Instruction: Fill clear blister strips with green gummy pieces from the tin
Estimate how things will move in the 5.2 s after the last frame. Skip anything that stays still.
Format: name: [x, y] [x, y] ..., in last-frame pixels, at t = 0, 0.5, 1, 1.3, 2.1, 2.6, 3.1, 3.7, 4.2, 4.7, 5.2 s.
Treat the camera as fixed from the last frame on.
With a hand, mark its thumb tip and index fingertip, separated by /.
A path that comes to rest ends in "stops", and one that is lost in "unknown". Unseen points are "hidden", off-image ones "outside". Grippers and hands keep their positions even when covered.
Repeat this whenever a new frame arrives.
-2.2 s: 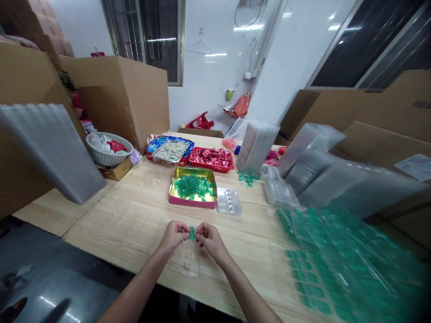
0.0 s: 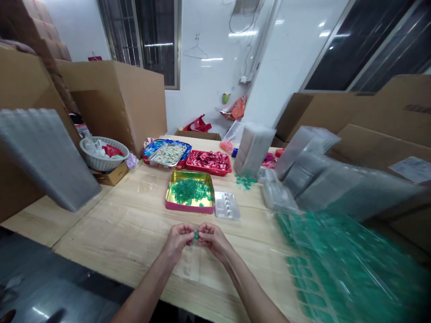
green gummy piece: [196, 236] [190, 244] stops
green gummy piece: hidden hidden hidden hidden hidden hidden [200, 197] [193, 242] [194, 248] [191, 246] [191, 246]
left hand: [196, 234]/[193, 232] [189, 249]/[190, 248] [188, 251]/[190, 252] [185, 253]/[189, 252] [186, 252]/[189, 249] [188, 252]/[191, 251] [187, 237]/[189, 240] [195, 246]/[192, 239] [195, 250]/[192, 245] [190, 248]/[184, 246] [188, 247]/[184, 243]
right hand: [198, 235]/[200, 232] [195, 246]/[193, 247] [197, 244]/[193, 246] [194, 251]/[188, 251] [194, 237]/[188, 238] [199, 209]/[196, 210] [202, 201]/[199, 200] [194, 241]/[193, 237] [196, 247]/[198, 240] [193, 243]/[197, 238] [195, 243]/[199, 239]

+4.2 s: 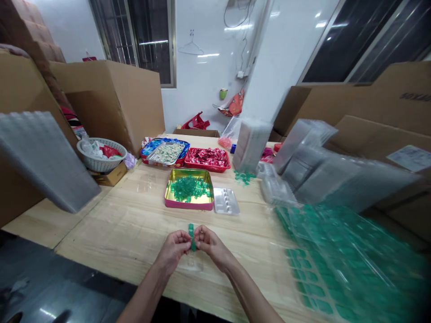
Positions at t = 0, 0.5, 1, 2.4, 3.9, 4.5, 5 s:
left hand: [194, 246]/[191, 241] [189, 245]/[184, 242] [188, 243]/[183, 240] [187, 249]/[192, 247] [180, 250]/[184, 245] [188, 254]/[186, 249] [190, 250]/[188, 246]
right hand: [195, 243]/[197, 236] [192, 239]/[196, 235] [194, 239]/[198, 235] [197, 247]/[194, 245] [190, 252]/[187, 253] [192, 246]/[189, 253] [189, 244]/[187, 250]

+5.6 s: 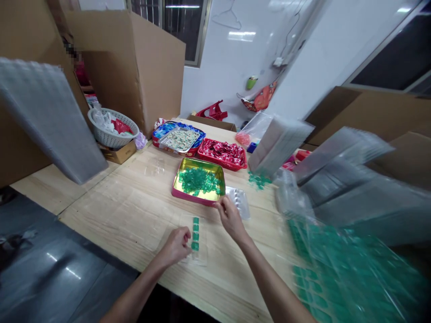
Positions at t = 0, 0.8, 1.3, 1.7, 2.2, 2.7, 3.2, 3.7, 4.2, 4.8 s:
green gummy piece: hidden hidden [214, 185] [200, 226] [202, 243] [201, 241] [195, 252] [191, 249] hidden hidden
right hand: [218, 201]/[219, 207] [229, 179]/[227, 180] [216, 188]/[212, 188] [204, 229]/[202, 230] [206, 244]/[202, 241] [203, 239]/[206, 242] [196, 250]/[199, 247] [202, 249]/[194, 247] [195, 252]/[188, 251] [196, 255]/[188, 255]

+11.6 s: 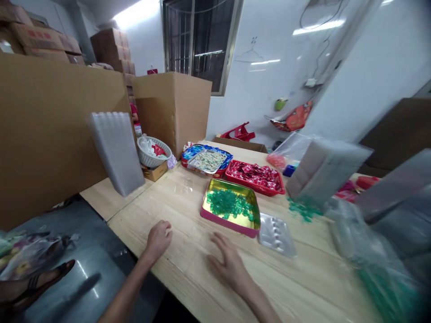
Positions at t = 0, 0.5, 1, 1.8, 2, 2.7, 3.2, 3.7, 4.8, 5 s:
clear blister strip: hidden [218, 259] [232, 283] stops
green gummy piece: hidden hidden [236, 210] [234, 255] stops
green gummy piece: hidden hidden hidden hidden hidden [241, 210] [240, 264] [245, 267] [239, 271] [237, 270]
left hand: [169, 231]/[172, 230] [204, 264]/[211, 261] unknown
right hand: [216, 255]/[213, 240] [224, 242]/[217, 234] [236, 214]/[231, 210] [241, 258]/[233, 258] [242, 258]/[236, 264] [241, 215]/[238, 211] [243, 266]/[241, 259] [246, 270]/[245, 262] [240, 275]/[238, 274] [240, 273]/[238, 274]

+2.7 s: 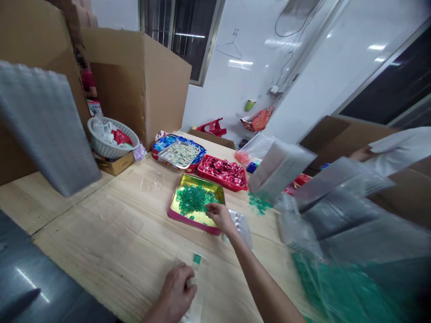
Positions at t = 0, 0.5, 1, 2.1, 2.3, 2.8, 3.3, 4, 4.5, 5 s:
green gummy piece: [207, 209] [202, 281] [207, 283] [200, 286] [199, 281] [195, 273] [197, 271] [196, 273] [196, 273] hidden
green gummy piece: hidden hidden hidden hidden hidden hidden hidden [212, 206] [199, 263] [201, 284]
left hand: [191, 284]/[195, 282] [202, 279]/[198, 278] [198, 284]/[197, 288] [198, 300]/[197, 291] [194, 298]/[194, 284] [190, 293]/[193, 276] [188, 274]/[184, 272] [187, 276]/[185, 276] [198, 266]/[197, 260] [202, 290]/[199, 278]
right hand: [207, 214]/[205, 210] [205, 280]/[204, 269] [208, 285]/[208, 273] [201, 288]/[199, 284] [201, 283]/[200, 282] [201, 272]/[197, 277] [203, 270]/[201, 275] [216, 212]/[212, 210] [201, 268]/[204, 261] [201, 292]/[204, 280]

